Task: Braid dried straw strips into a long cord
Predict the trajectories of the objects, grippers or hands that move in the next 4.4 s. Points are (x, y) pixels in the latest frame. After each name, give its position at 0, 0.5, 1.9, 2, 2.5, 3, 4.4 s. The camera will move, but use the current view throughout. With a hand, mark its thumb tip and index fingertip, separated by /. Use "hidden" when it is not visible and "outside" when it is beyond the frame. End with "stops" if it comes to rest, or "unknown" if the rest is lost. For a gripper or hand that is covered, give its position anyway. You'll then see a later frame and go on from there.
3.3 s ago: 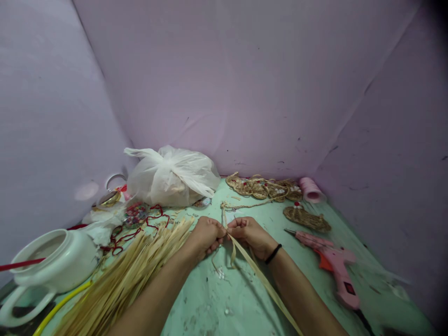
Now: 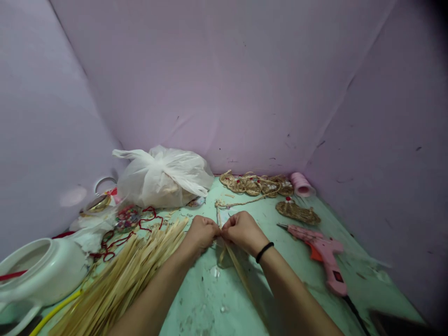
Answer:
left hand: (218, 234)/(216, 236) (219, 234)/(218, 237) (215, 236)/(218, 239) (215, 236)/(216, 239) (209, 236)/(211, 241) (226, 259)/(229, 258) (218, 235)/(214, 239)
right hand: (227, 236)/(224, 237) (229, 240)/(216, 242) (218, 237)/(219, 236) (219, 237)/(219, 235) (221, 236)/(221, 237) (222, 238)/(222, 237) (224, 239)/(224, 245)

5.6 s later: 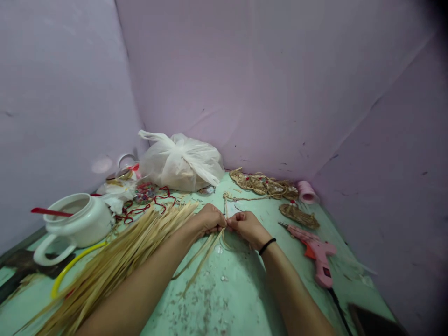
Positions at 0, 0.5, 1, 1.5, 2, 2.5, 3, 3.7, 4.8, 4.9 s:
left hand: (224, 226)/(224, 227) (223, 225)/(224, 226) (224, 225)/(221, 226) (224, 224)/(223, 224) (223, 225)/(224, 225) (217, 227)/(219, 230) (232, 242)/(235, 236) (221, 225)/(222, 225) (225, 227)/(223, 227) (226, 227)/(224, 227)
right hand: (228, 223)/(229, 229) (226, 222)/(230, 229) (229, 236)/(229, 238) (228, 226)/(228, 231) (230, 229)/(229, 227) (226, 223)/(231, 228) (225, 222)/(228, 224) (226, 223)/(229, 227) (232, 229)/(235, 234) (234, 229)/(235, 234)

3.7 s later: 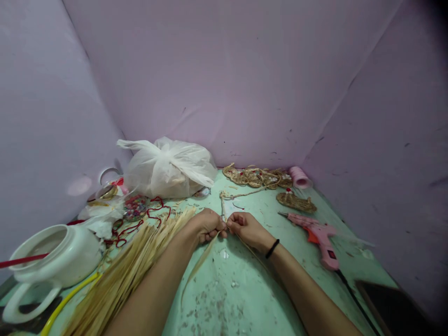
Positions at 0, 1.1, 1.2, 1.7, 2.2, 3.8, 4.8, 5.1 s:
left hand: (223, 229)/(224, 229) (228, 230)/(226, 231) (228, 230)/(226, 230) (229, 230)/(227, 228) (225, 229)/(220, 227) (233, 244)/(233, 241) (223, 233)/(218, 232) (220, 233)/(215, 231)
right hand: (227, 225)/(231, 229) (235, 230)/(239, 235) (236, 230)/(238, 235) (238, 230)/(236, 230) (224, 247)/(222, 246) (231, 233)/(232, 233) (230, 234)/(231, 241) (226, 241)/(227, 247)

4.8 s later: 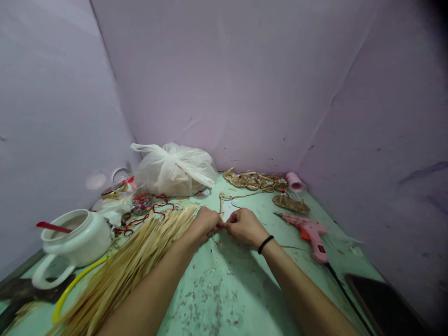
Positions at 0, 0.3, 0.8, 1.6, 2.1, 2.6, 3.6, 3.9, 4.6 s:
left hand: (221, 227)/(216, 224) (219, 226)/(214, 223) (218, 229)/(218, 231) (226, 233)/(221, 238) (221, 229)/(221, 231) (220, 231)/(219, 233) stops
right hand: (228, 227)/(228, 234) (223, 233)/(224, 238) (222, 227)/(223, 229) (224, 229)/(228, 228) (223, 233)/(223, 232) (230, 231)/(228, 233) (220, 229)/(219, 231) (221, 227)/(224, 230) (224, 230)/(225, 229)

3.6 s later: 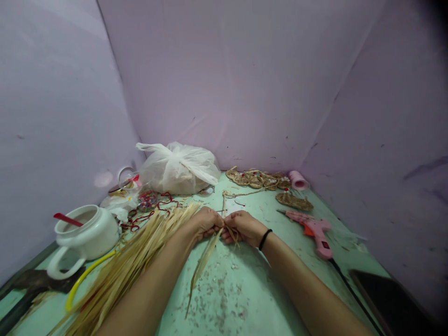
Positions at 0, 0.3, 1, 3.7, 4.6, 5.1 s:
single dried straw strip: hidden hidden hidden (203, 204) (237, 219) (244, 248)
right hand: (224, 224)/(223, 226) (225, 223)/(228, 226) (228, 225)/(229, 224) (214, 186)/(214, 185) (211, 174)/(213, 173) (227, 216)/(235, 225)

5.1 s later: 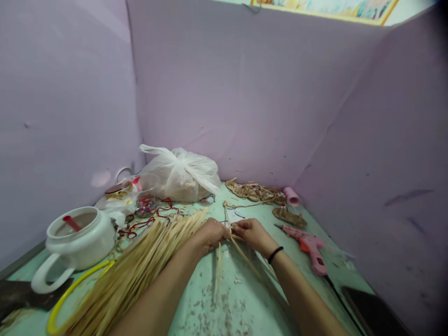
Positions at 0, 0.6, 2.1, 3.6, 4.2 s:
single dried straw strip: (249, 261) (254, 268) (257, 276) (227, 288) (226, 327)
left hand: (233, 239)/(223, 235) (231, 237)/(224, 236) (228, 237)/(224, 235) (225, 242)/(226, 246) (254, 268)/(256, 266)
right hand: (231, 228)/(239, 238) (234, 236)/(234, 240) (232, 236)/(236, 239) (230, 239)/(235, 241) (236, 244)/(234, 240)

